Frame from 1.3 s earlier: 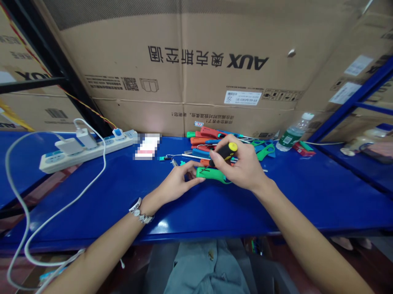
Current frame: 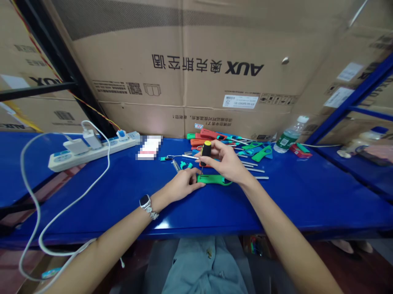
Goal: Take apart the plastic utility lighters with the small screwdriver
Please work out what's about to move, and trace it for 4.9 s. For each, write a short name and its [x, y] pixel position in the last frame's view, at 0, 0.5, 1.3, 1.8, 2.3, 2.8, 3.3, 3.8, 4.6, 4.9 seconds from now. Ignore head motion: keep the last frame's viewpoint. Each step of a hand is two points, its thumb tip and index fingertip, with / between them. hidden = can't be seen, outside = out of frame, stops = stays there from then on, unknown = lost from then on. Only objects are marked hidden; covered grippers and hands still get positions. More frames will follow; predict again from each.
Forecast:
black and yellow screwdriver: [206, 153] [207, 155] [205, 161] [206, 155] [216, 158] [213, 158] [196, 157] [208, 157] [220, 152] [226, 151]
left hand: [207, 184]/[202, 181] [202, 150]/[207, 140] [209, 147]/[215, 149] [223, 147]/[205, 151] [220, 154]/[213, 151] [209, 148]/[222, 143] [212, 147]/[205, 151] [210, 151]/[212, 146] [201, 182]/[200, 174] [200, 181]/[201, 174]
right hand: [198, 159]/[202, 153] [199, 162]/[195, 156] [198, 167]/[201, 170] [196, 166]/[205, 166] [199, 168]/[203, 161] [195, 165]/[194, 161] [195, 168]/[198, 160] [200, 165]/[200, 166] [209, 165]/[210, 167] [218, 163]/[219, 168]

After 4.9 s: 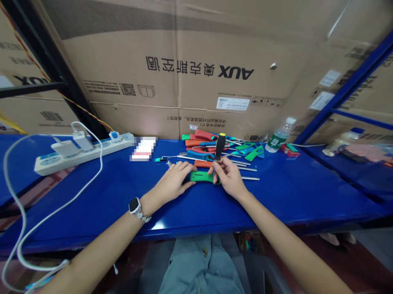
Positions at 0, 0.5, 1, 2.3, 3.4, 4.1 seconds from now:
black and yellow screwdriver: [219, 150] [209, 152] [197, 166] [202, 170] [202, 170] [198, 178]
green utility lighter: [206, 177] [205, 180] [207, 179] [212, 180] [203, 144] [199, 146]
left hand: [196, 181]/[197, 175] [196, 184]/[196, 176] [196, 184]/[196, 177] [198, 179]/[197, 179] [189, 149]/[193, 144] [189, 180]/[194, 179]
right hand: [212, 163]/[214, 168] [211, 164]/[215, 171] [205, 168]/[207, 171] [220, 182]/[217, 178] [217, 169]/[213, 164] [211, 175]/[210, 169]

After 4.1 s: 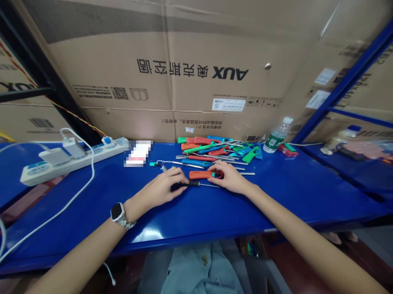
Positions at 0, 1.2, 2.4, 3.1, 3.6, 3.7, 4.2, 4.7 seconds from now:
black and yellow screwdriver: [193, 184] [197, 152] [186, 161] [186, 160] stops
orange utility lighter: [204, 175] [200, 183] [197, 183] [201, 182] [194, 183] stops
left hand: [186, 185]/[191, 183] [193, 188]/[189, 178] [193, 187]/[191, 180] [193, 188]/[190, 179] [194, 154]/[195, 153] [197, 154]/[189, 153] [189, 152]/[197, 149] [194, 156]/[186, 154]
right hand: [209, 178]/[208, 172] [192, 155]/[201, 149] [181, 164]/[187, 159] [181, 167]/[183, 166] [180, 169]/[183, 175] [179, 171]/[185, 170] [183, 168]/[186, 169] [181, 167]/[193, 167]

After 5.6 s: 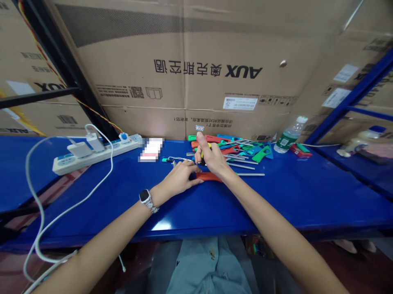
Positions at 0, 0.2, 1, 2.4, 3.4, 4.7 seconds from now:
right hand: [197, 135]/[200, 157] [195, 136]/[201, 146] [198, 135]/[202, 144] [221, 131]/[207, 141] [212, 133]/[204, 147] [213, 131]/[202, 140]

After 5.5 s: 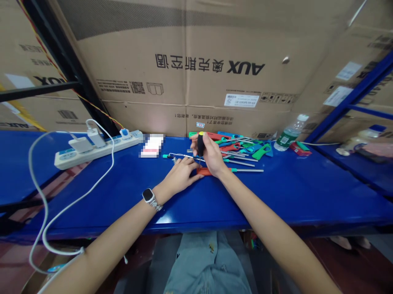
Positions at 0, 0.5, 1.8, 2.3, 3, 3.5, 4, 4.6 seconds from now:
black and yellow screwdriver: [200, 146] [200, 146] [200, 147] [201, 147] [197, 146] [202, 145] [216, 149] [214, 150]
left hand: [203, 175]/[200, 171] [203, 175]/[200, 172] [203, 176]/[200, 171] [202, 176]/[200, 171] [202, 175]/[200, 170] [203, 175]/[201, 171] [198, 171]/[198, 172] [199, 168]/[198, 171]
right hand: [203, 132]/[196, 142] [208, 129]/[193, 146] [207, 127]/[196, 142] [207, 126]/[197, 142] [193, 150]/[192, 148] [200, 152]/[199, 147] [211, 148]/[216, 151] [208, 151]/[213, 153]

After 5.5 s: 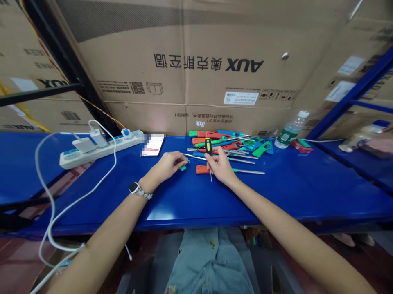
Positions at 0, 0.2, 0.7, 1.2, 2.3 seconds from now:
black and yellow screwdriver: [209, 151] [208, 151] [214, 147] [204, 177] hidden
orange utility lighter: [208, 170] [208, 170] [208, 170] [209, 158] [201, 159]
left hand: [186, 161]/[186, 164] [188, 161]/[190, 163] [207, 175]/[205, 165] [201, 162]/[202, 159] [202, 165]/[197, 161]
right hand: [204, 153]/[209, 154] [203, 153]/[209, 154] [209, 148]/[215, 150] [209, 182]/[207, 176] [212, 131]/[207, 137]

